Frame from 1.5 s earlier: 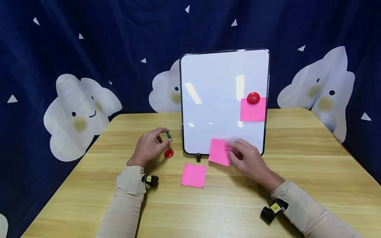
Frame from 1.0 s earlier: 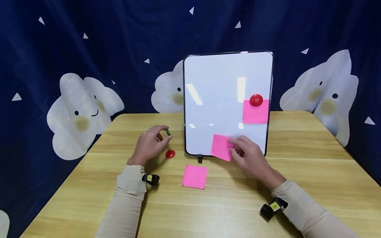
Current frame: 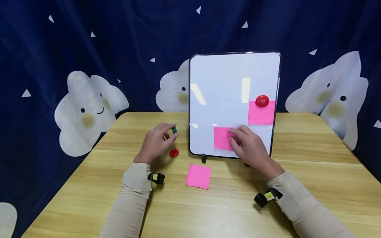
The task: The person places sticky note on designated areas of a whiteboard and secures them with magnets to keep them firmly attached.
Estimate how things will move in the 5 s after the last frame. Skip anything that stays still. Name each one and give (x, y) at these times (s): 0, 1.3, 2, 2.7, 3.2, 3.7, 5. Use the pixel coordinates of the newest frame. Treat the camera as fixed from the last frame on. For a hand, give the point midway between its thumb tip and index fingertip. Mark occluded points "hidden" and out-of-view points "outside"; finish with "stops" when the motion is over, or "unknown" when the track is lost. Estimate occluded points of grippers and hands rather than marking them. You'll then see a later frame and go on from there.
green round magnet: (174, 130) (185, 131) (194, 134) (203, 132) (211, 130) (219, 127) (227, 127)
left hand: (175, 131) (186, 130) (195, 134) (204, 132) (213, 131) (221, 128) (229, 129)
right hand: (229, 136) (235, 135) stops

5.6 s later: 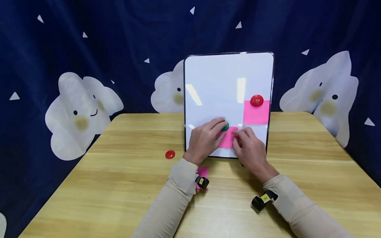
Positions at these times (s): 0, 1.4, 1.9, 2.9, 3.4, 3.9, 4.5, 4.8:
pink sticky note: (202, 174) (202, 174) (202, 174) (202, 174) (202, 174) (202, 174) (192, 177) (195, 178)
left hand: (226, 129) (228, 129) (224, 131) (206, 147) (196, 150) (184, 152) (169, 150) (166, 151)
right hand: (233, 136) (234, 134) (235, 135) (220, 147) (206, 163) (200, 168) (193, 173) (194, 176)

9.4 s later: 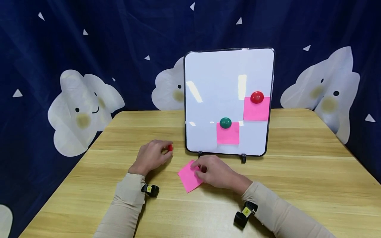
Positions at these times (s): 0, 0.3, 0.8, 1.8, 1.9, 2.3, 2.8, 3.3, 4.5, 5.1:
pink sticky note: (191, 177) (190, 175) (190, 172) (190, 166) (190, 166) (191, 162) (195, 152) (195, 142) (198, 116) (197, 114)
right hand: (192, 172) (191, 171) (191, 168) (193, 164) (193, 163) (194, 159) (197, 149) (198, 138) (201, 114) (201, 113)

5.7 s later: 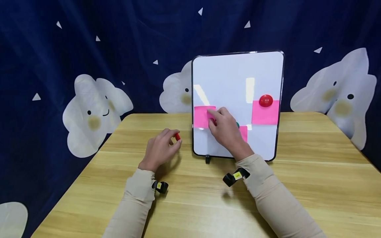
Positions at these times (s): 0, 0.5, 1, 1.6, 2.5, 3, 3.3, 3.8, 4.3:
red round magnet: (177, 137) (182, 128) (185, 122) (194, 112) (201, 107) (204, 106) stops
left hand: (178, 138) (183, 128) (186, 122) (195, 111) (202, 106) stops

